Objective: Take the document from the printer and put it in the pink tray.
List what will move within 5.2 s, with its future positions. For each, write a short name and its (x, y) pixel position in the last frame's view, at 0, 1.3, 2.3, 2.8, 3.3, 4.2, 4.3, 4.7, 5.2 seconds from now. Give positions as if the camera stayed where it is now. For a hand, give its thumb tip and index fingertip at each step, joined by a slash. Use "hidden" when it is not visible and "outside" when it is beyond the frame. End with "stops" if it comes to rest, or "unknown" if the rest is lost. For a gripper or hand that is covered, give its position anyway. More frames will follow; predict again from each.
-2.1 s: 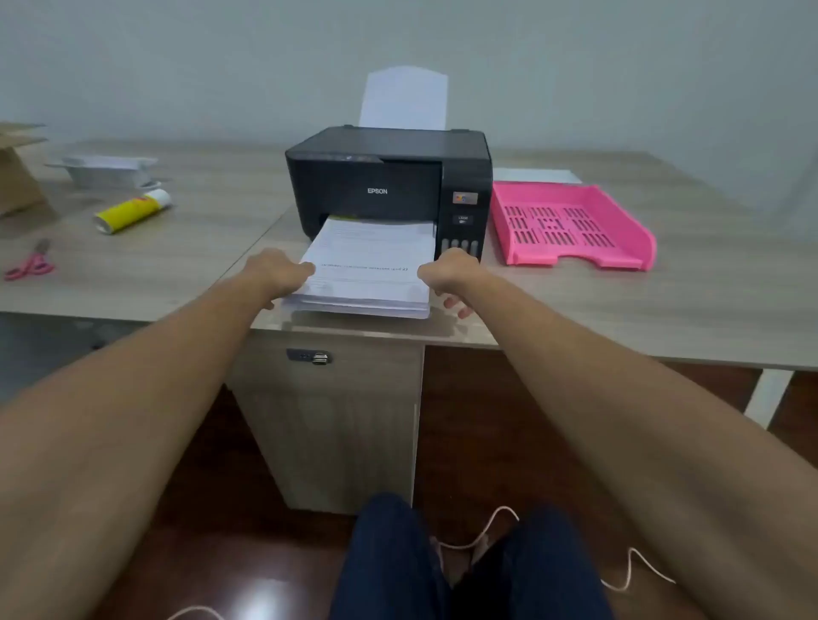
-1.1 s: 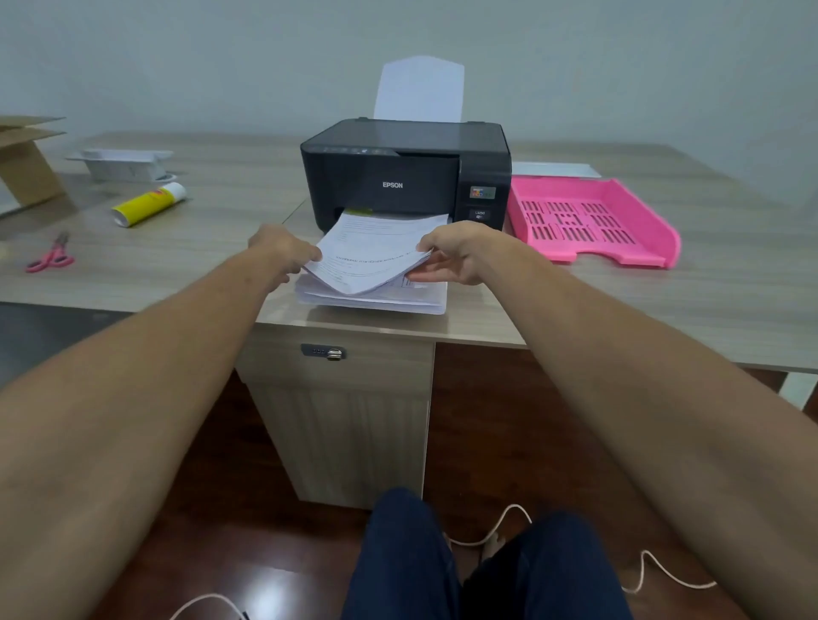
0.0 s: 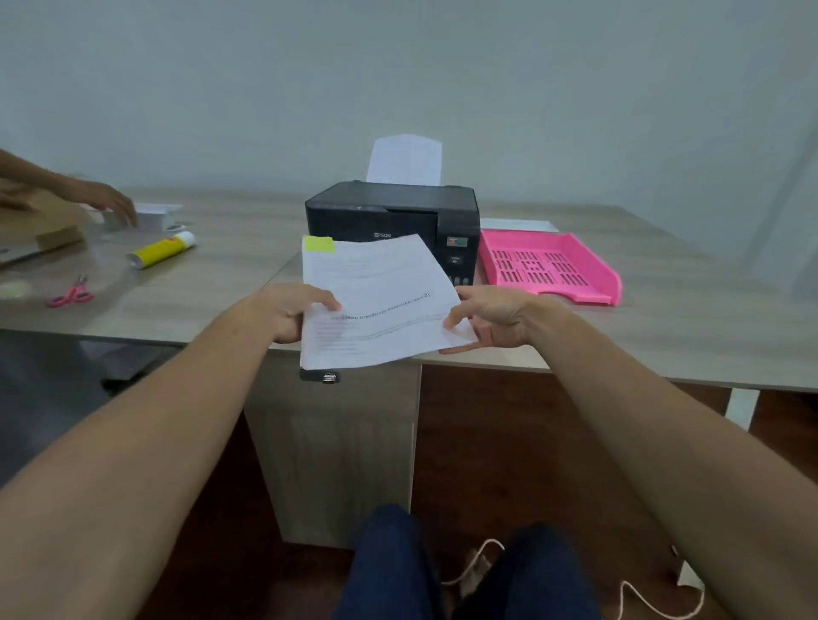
white document with yellow sticky note: (381, 298) (537, 246) (563, 272) (549, 262) (547, 261) (544, 267) stops
white document with dense multi-column table: (397, 269) (397, 269) (397, 269) (397, 269) (397, 269) (397, 269) (397, 269) (397, 269) (385, 293)
left hand: (339, 314)/(347, 304) (503, 281)/(500, 270) (537, 270)/(532, 266) (539, 265)/(524, 262) (543, 272)/(519, 269) (549, 267)/(522, 265) (545, 261)/(517, 259) (471, 265)/(450, 266) (358, 288)/(333, 283)
right hand: (441, 330)/(423, 308) (584, 299)/(576, 282) (609, 287)/(605, 281) (600, 271)/(603, 264) (592, 280)/(600, 269) (595, 262)/(597, 257) (580, 261)/(584, 263) (496, 278)/(499, 287) (427, 298)/(433, 299)

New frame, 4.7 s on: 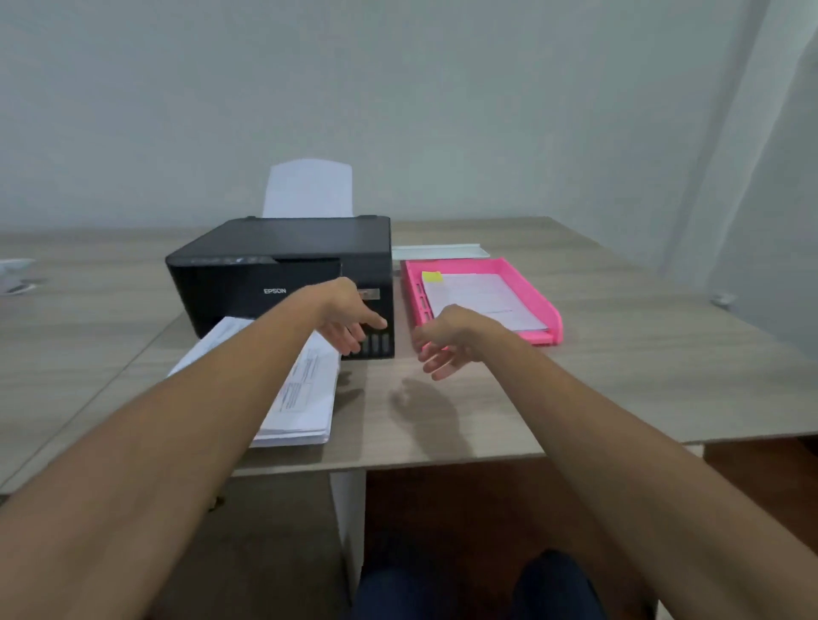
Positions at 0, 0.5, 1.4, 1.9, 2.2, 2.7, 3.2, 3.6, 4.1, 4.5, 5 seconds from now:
white document with dense multi-column table: (291, 381) (268, 388) (256, 380) (250, 380) (253, 378) (256, 375) (258, 377) (261, 376) (266, 369) (256, 384) (270, 381)
left hand: (383, 327)/(360, 327) (236, 375)/(203, 368) (221, 390)/(181, 394) (203, 397)/(173, 394) (200, 381)/(169, 388) (200, 382)/(173, 373) (205, 395)/(172, 391) (210, 389)/(179, 386) (214, 399)/(216, 393) (195, 427)/(201, 419) (217, 392)/(225, 375)
right hand: (416, 341)/(422, 351) (332, 375)/(339, 377) (330, 376)/(332, 389) (327, 381)/(325, 395) (330, 379)/(328, 393) (331, 375)/(328, 392) (335, 379)/(330, 395) (340, 379)/(337, 394) (340, 378)/(343, 388) (317, 378)/(320, 378) (336, 375)/(332, 365)

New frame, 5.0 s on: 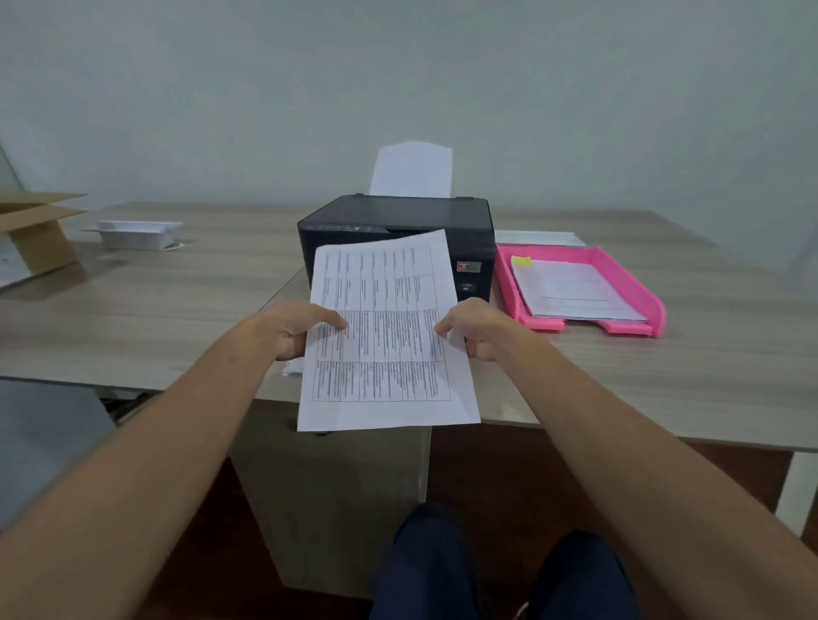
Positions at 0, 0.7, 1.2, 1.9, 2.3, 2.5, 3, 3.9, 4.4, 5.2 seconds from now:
white document with dense multi-column table: (387, 330) (573, 263) (581, 281) (593, 299) (586, 285) (580, 278) (575, 277) stops
left hand: (344, 334)/(349, 322) (528, 270)/(530, 250) (537, 294)/(533, 285) (558, 310)/(550, 307) (567, 308)/(549, 300) (564, 304)/(543, 296) (560, 306)/(539, 297) (542, 313)/(525, 308) (374, 312)/(355, 311) (330, 333)/(308, 338)
right hand: (439, 333)/(434, 326) (626, 284)/(630, 268) (629, 333)/(627, 309) (651, 332)/(656, 313) (643, 313)/(641, 308) (638, 312)/(636, 305) (621, 300)/(627, 296) (566, 304)/(569, 310) (447, 345)/(452, 345) (430, 339)/(433, 343)

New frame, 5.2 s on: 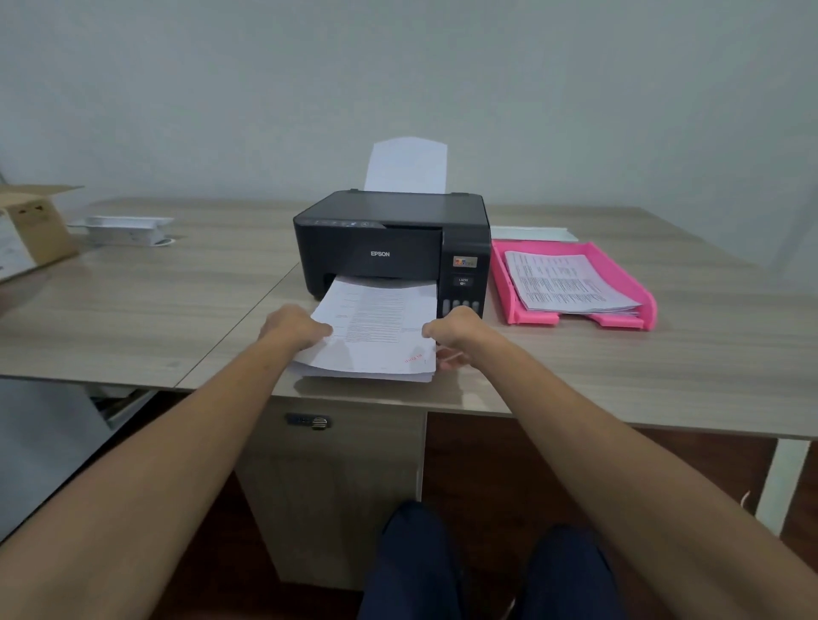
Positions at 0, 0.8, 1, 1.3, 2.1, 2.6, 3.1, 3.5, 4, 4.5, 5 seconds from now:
white document with red stamps: (373, 325) (373, 316) (369, 314) (362, 309) (396, 273) (470, 249) (586, 234) (602, 270) (601, 264) (585, 303) (576, 278)
left hand: (328, 328)/(306, 332) (318, 320)/(309, 317) (321, 324)/(311, 316) (315, 331)/(308, 327) (355, 271)/(342, 285) (442, 268)/(443, 250) (557, 247)/(546, 230) (568, 293)/(554, 280) (564, 305)/(566, 296) (555, 305)/(545, 303) (567, 296)/(551, 292)
right hand: (429, 333)/(432, 337) (420, 327)/(422, 323) (411, 323)/(412, 321) (408, 325)/(402, 315) (454, 312)/(433, 277) (544, 305)/(531, 265) (635, 263)/(647, 254) (648, 302)/(652, 297) (646, 312)/(647, 293) (643, 330)/(643, 306) (633, 299)/(637, 291)

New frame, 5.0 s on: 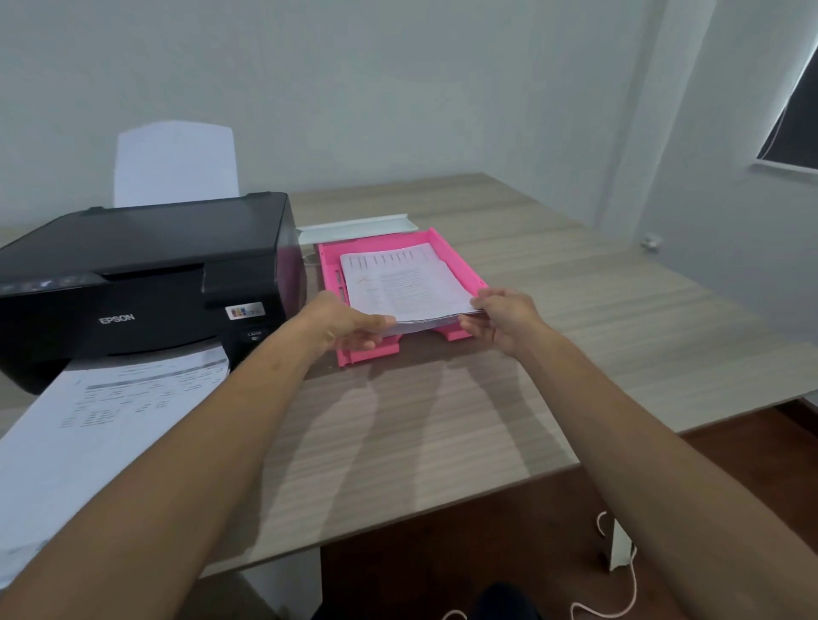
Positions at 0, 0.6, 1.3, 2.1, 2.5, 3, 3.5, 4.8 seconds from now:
white document with red stamps: (408, 293) (404, 284) (398, 283) (388, 283) stops
white invoice document with black header line: (102, 432) (102, 432) (102, 432) (102, 432) (102, 432) (138, 431) (122, 440) (352, 308)
left hand: (394, 327)/(378, 321) (394, 327)/(372, 318) (380, 341)/(360, 327) (362, 334)/(339, 311) (241, 371)/(235, 365) (6, 486)/outside outside (277, 342)/(268, 320)
right hand: (472, 307)/(476, 294) (466, 305)/(470, 289) (419, 327)/(417, 319) (414, 330)/(407, 319) (287, 377)/(298, 405) (183, 439)/(195, 441) (162, 438)/(170, 432) (413, 356)/(405, 313)

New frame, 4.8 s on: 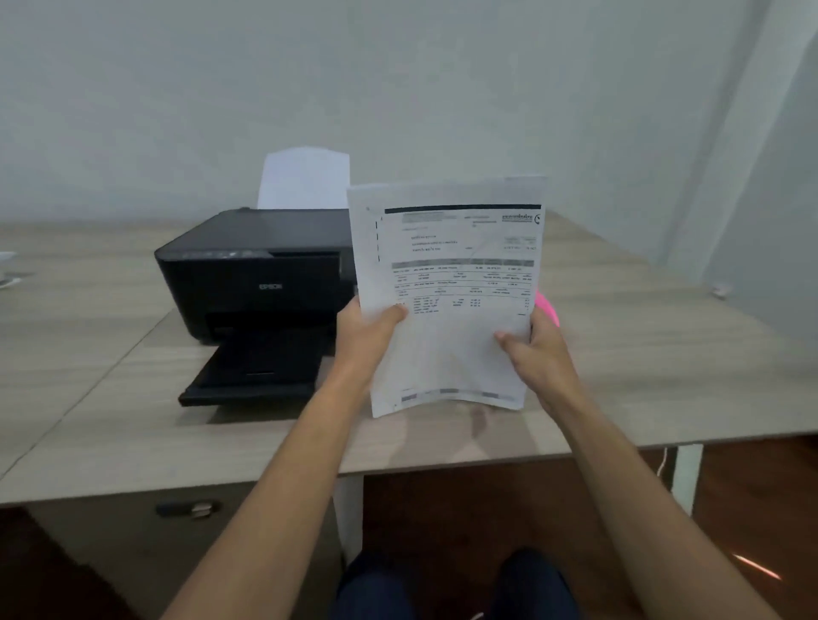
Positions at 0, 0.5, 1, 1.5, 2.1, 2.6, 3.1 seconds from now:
white invoice document with black header line: (449, 297) (471, 299) (482, 304) (497, 327) (482, 303) (475, 293) (478, 294)
left hand: (403, 307)/(399, 290) (433, 334)/(423, 326) (442, 350)/(438, 338) (463, 337)/(459, 337) (469, 328)/(454, 314) (460, 324)/(443, 314) (459, 332)/(444, 321)
right hand: (501, 334)/(498, 300) (513, 355)/(522, 321) (532, 358)/(536, 328) (550, 351)/(555, 320) (539, 326)/(536, 315) (516, 324)/(535, 309) (501, 335)/(497, 323)

